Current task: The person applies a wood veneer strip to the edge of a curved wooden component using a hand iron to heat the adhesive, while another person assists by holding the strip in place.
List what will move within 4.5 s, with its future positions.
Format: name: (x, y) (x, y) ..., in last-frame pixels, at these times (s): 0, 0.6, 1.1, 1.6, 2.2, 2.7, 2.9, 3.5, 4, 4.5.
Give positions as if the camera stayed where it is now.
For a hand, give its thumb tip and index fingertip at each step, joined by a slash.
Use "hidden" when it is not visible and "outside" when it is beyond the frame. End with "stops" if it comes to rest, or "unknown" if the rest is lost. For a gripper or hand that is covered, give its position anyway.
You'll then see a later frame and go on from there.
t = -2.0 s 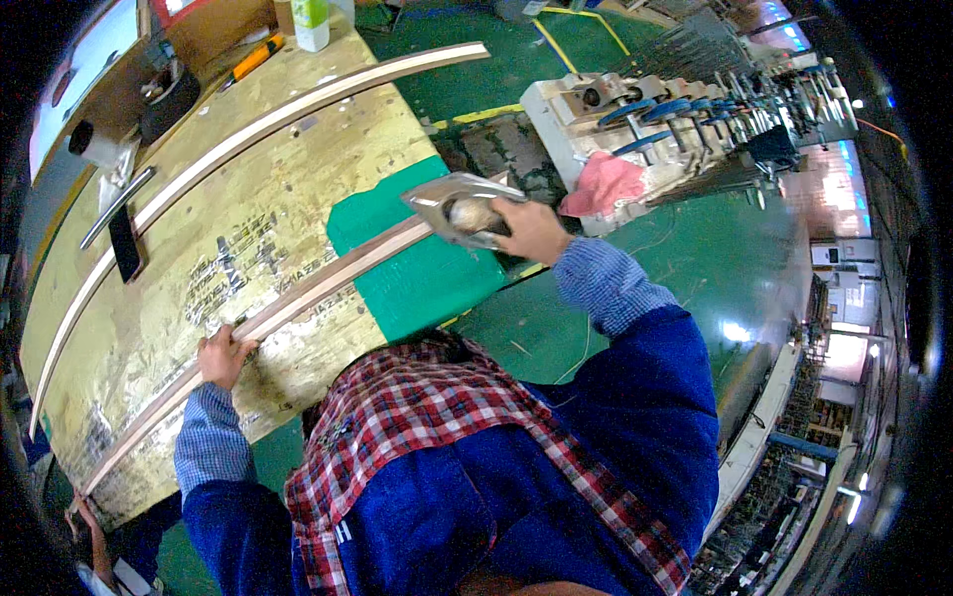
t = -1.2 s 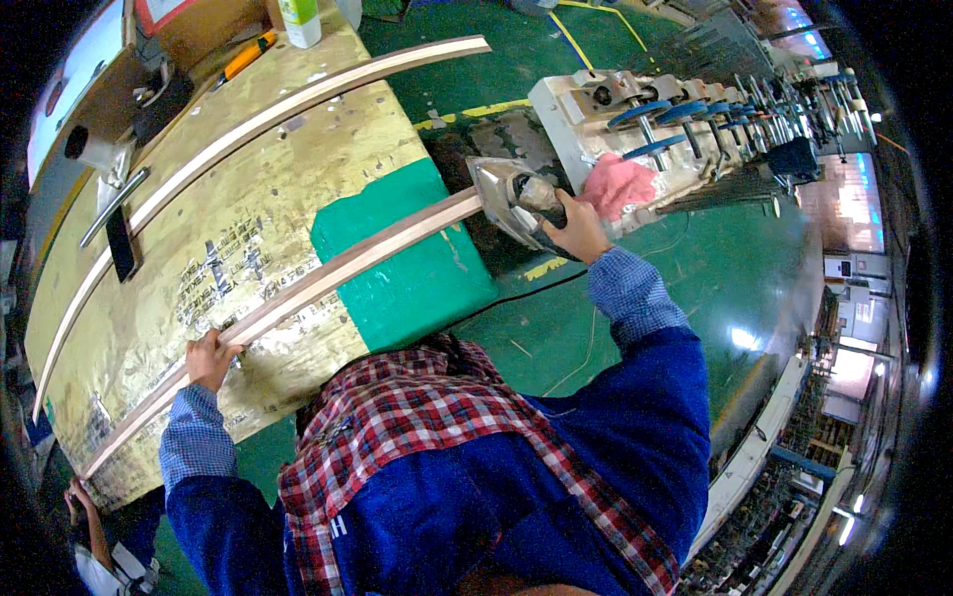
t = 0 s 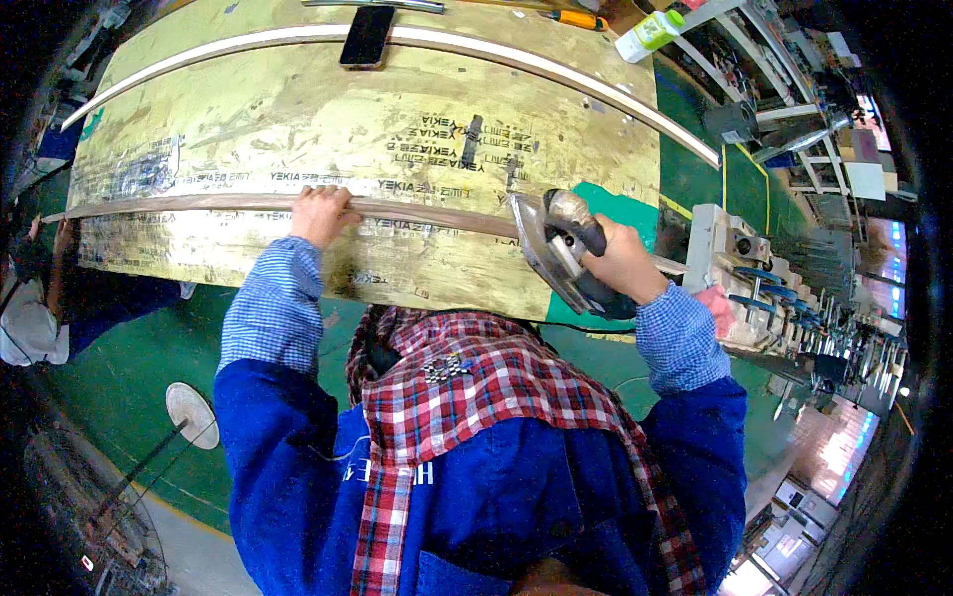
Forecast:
metal hand iron with black handle: (563, 253) (456, 225) (473, 226) (552, 248) (662, 272) (601, 238) (587, 235) (570, 241) (563, 246) (566, 270)
long veneered wooden strip: (320, 206) (309, 206) (308, 200) (336, 201) (344, 204) stops
left hand: (356, 218)/(344, 203) (348, 215)/(339, 199) (349, 214)/(343, 190) (344, 213)/(336, 189) (330, 215)/(321, 193) (335, 217)/(326, 189) stops
right hand: (583, 252)/(587, 227) (451, 223)/(481, 212) (476, 244)/(493, 228) (565, 251)/(575, 257) (683, 268)/(678, 281) (603, 256)/(616, 252) (594, 262)/(607, 247) (569, 286)/(583, 258) (561, 291)/(573, 268) (564, 314)/(572, 289)

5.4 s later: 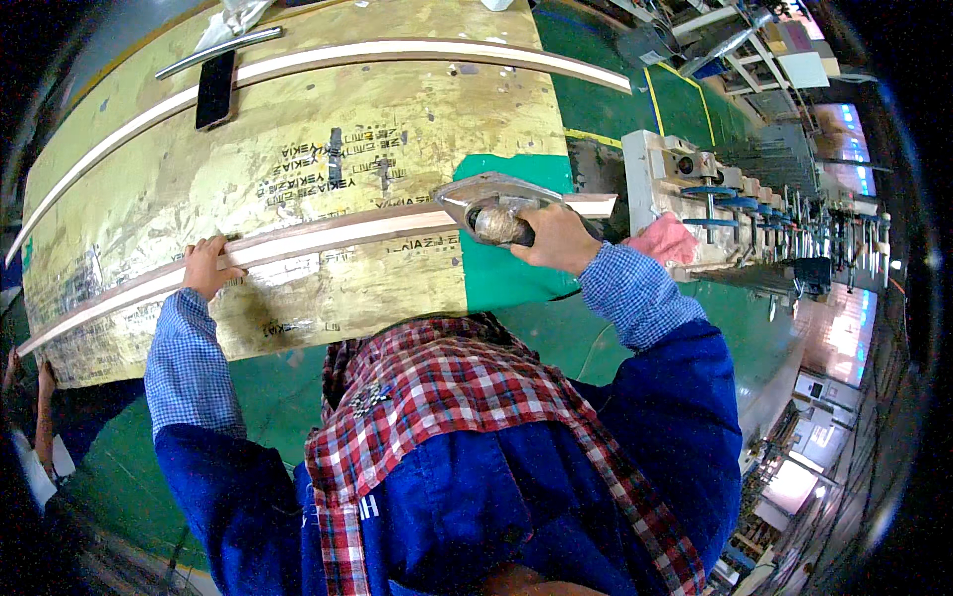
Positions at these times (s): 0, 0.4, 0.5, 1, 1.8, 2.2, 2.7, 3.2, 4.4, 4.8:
metal hand iron with black handle: (503, 210) (479, 214) (471, 214) (461, 224) (580, 226) (599, 214) (505, 224) (394, 243) (311, 254) (308, 261)
long veneered wooden strip: (246, 252) (243, 252) (243, 253) (251, 250) (245, 256) (247, 258) (221, 270) (209, 271) (196, 264) (188, 269)
right hand: (514, 252)/(521, 220) (490, 261)/(495, 228) (485, 262)/(490, 228) (471, 273)/(479, 249) (599, 242)/(606, 222) (611, 196)/(621, 200) (506, 212)/(520, 200) (401, 230)/(422, 214) (322, 299)/(322, 267) (314, 310)/(313, 281)

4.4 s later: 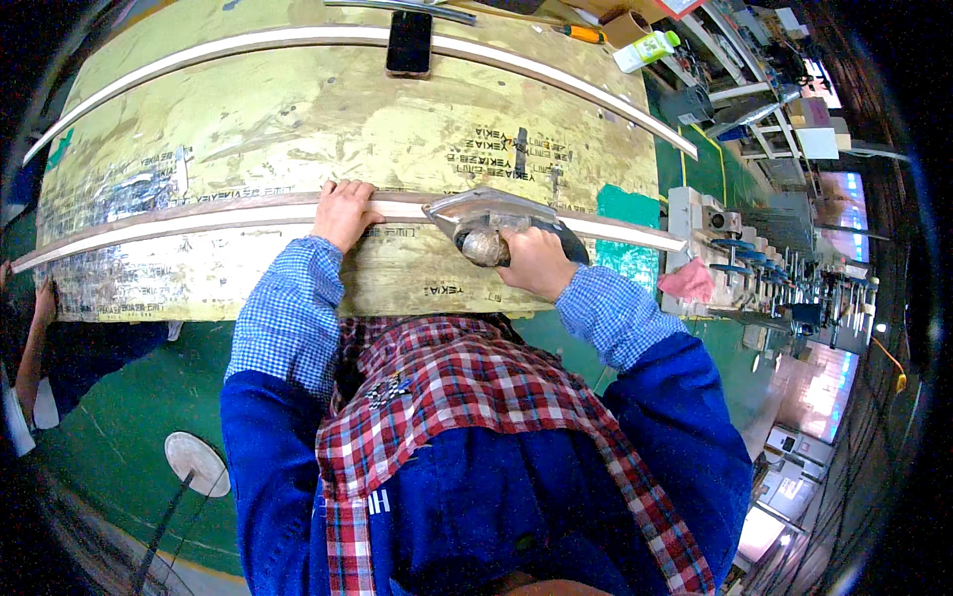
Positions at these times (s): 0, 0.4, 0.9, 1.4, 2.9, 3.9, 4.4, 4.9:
metal hand iron with black handle: (499, 226) (497, 232) (586, 247) (561, 244) (429, 228) (469, 232) (485, 236) (503, 243)
long veneered wooden strip: (335, 206) (326, 208) (330, 218) (319, 225) (300, 212) (307, 212) stops
left hand: (380, 217)/(370, 193) (375, 215)/(364, 193) (311, 229)/(290, 220) (277, 231)/(269, 217) (303, 220)/(285, 206) (297, 223)/(280, 205) (293, 222)/(276, 201) (291, 222)/(271, 204)
right hand: (501, 269)/(506, 241) (493, 278)/(496, 251) (598, 254)/(603, 238) (566, 239)/(582, 237) (417, 286)/(423, 259) (457, 291)/(468, 265) (475, 290)/(486, 266) (493, 293)/(502, 273)

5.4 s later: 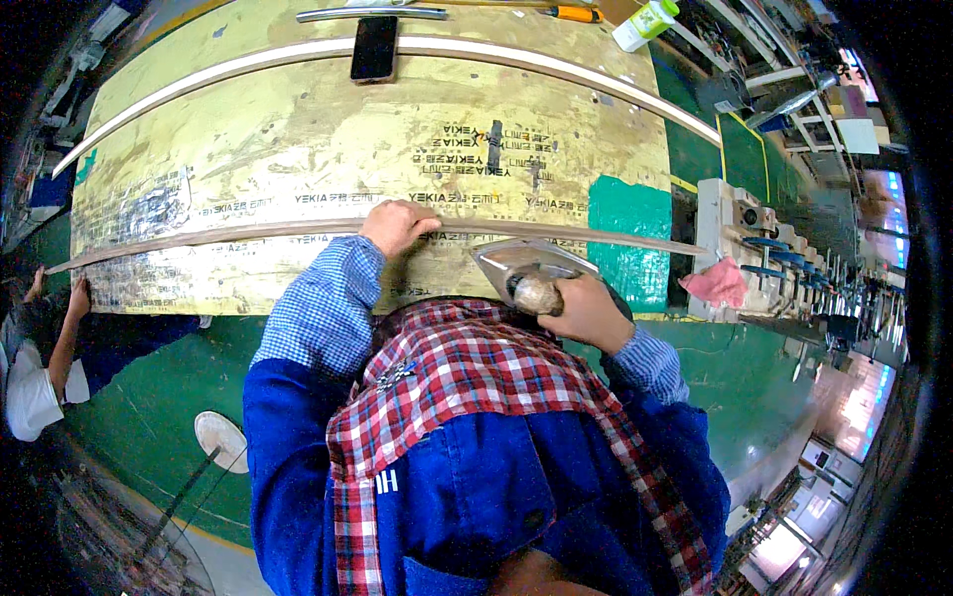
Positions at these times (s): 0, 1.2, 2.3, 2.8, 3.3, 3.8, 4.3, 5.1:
metal hand iron with black handle: (539, 277) (614, 262) (418, 255) (308, 254) (262, 258) (221, 257) (290, 246) (371, 249)
long veneered wooden strip: (340, 226) (334, 230) (242, 238) (224, 239) (221, 234) (207, 236) (217, 238) (243, 237)
left hand: (437, 224)/(430, 217) (390, 234)/(385, 220) (245, 241)/(242, 224) (219, 245)/(213, 235) (194, 243)/(188, 230) (201, 245)/(188, 229) (203, 250)/(174, 254) (259, 239)/(262, 240)
right hand: (539, 320)/(554, 297) (622, 256)/(627, 249) (421, 242)/(432, 238) (306, 254)/(324, 243) (260, 258)/(275, 251) (212, 259)/(232, 246) (285, 237)/(304, 225) (371, 238)/(391, 229)

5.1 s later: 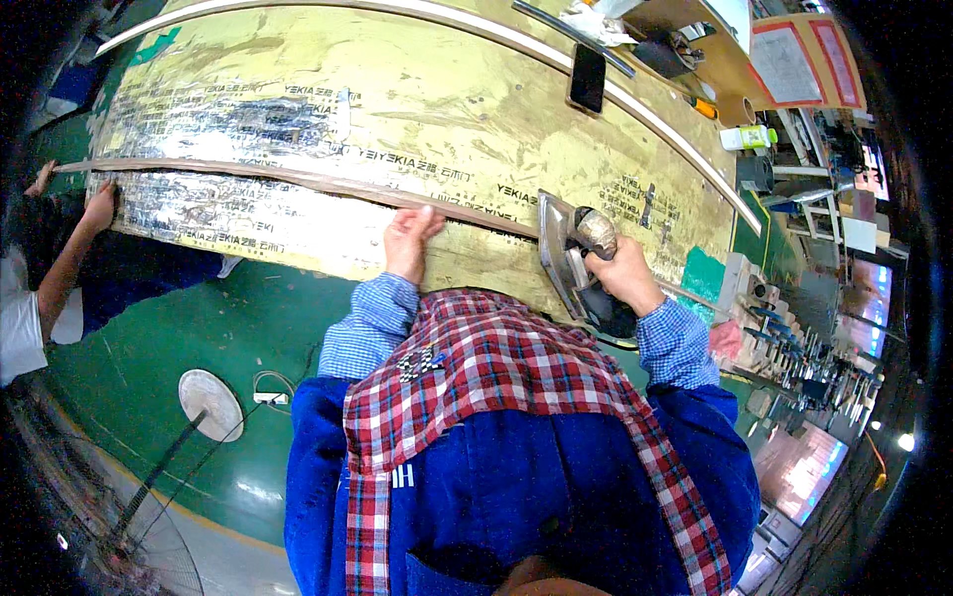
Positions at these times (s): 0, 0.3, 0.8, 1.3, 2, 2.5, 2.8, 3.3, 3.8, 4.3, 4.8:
metal hand iron with black handle: (578, 264) (582, 264) (616, 277) (561, 250) (551, 236) (541, 241) (540, 241) (534, 244) (534, 241) stops
long veneered wooden strip: (405, 201) (412, 202) (435, 213) (414, 191) (423, 189) stops
left hand: (425, 210)/(425, 212) (447, 209)/(449, 210) (469, 221)/(464, 223) (442, 213)/(445, 214) (412, 194)/(417, 178) (412, 192)/(418, 175) (413, 189)/(419, 174) stops
right hand: (590, 257)/(595, 252) (597, 259)/(604, 255) (630, 272)/(635, 269) (565, 265)/(573, 252) (543, 276)/(558, 246) (528, 285)/(541, 257) (522, 290)/(537, 265) (515, 293)/(528, 269) (509, 294)/(523, 268) (504, 292)/(517, 267) (502, 281)/(515, 268)

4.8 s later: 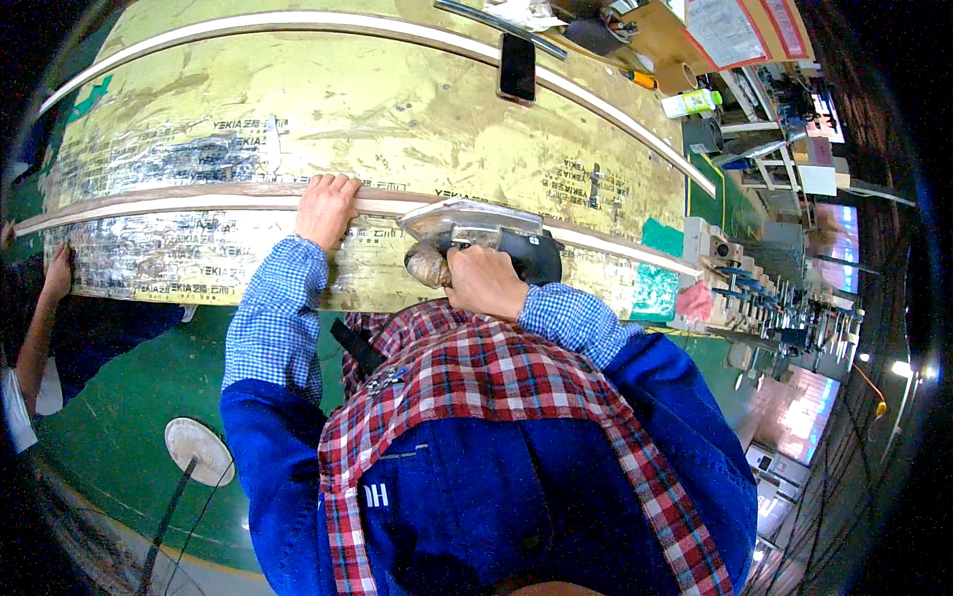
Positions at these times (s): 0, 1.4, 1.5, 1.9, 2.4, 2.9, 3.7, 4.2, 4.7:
metal hand iron with black handle: (475, 238) (519, 230) (490, 220) (381, 219) (304, 222) (278, 216) (434, 238) (304, 220) (298, 211)
long veneered wooden strip: (366, 201) (305, 209) (303, 208) (293, 211) (287, 214) (278, 204) (297, 203) (289, 204) (281, 198)
left hand: (351, 211)/(356, 184) (224, 210)/(211, 201) (226, 213)/(213, 204) (232, 214)/(222, 207) (233, 216)/(226, 207) (238, 213)/(227, 203) (236, 207)/(226, 194) stops
right hand: (452, 287)/(465, 272) (519, 203)/(534, 188) (485, 198)/(502, 182) (384, 206)/(406, 189) (304, 214)/(327, 197) (275, 229)/(301, 209) (445, 218)/(458, 223) (301, 219)/(325, 212) (290, 248)/(308, 221)

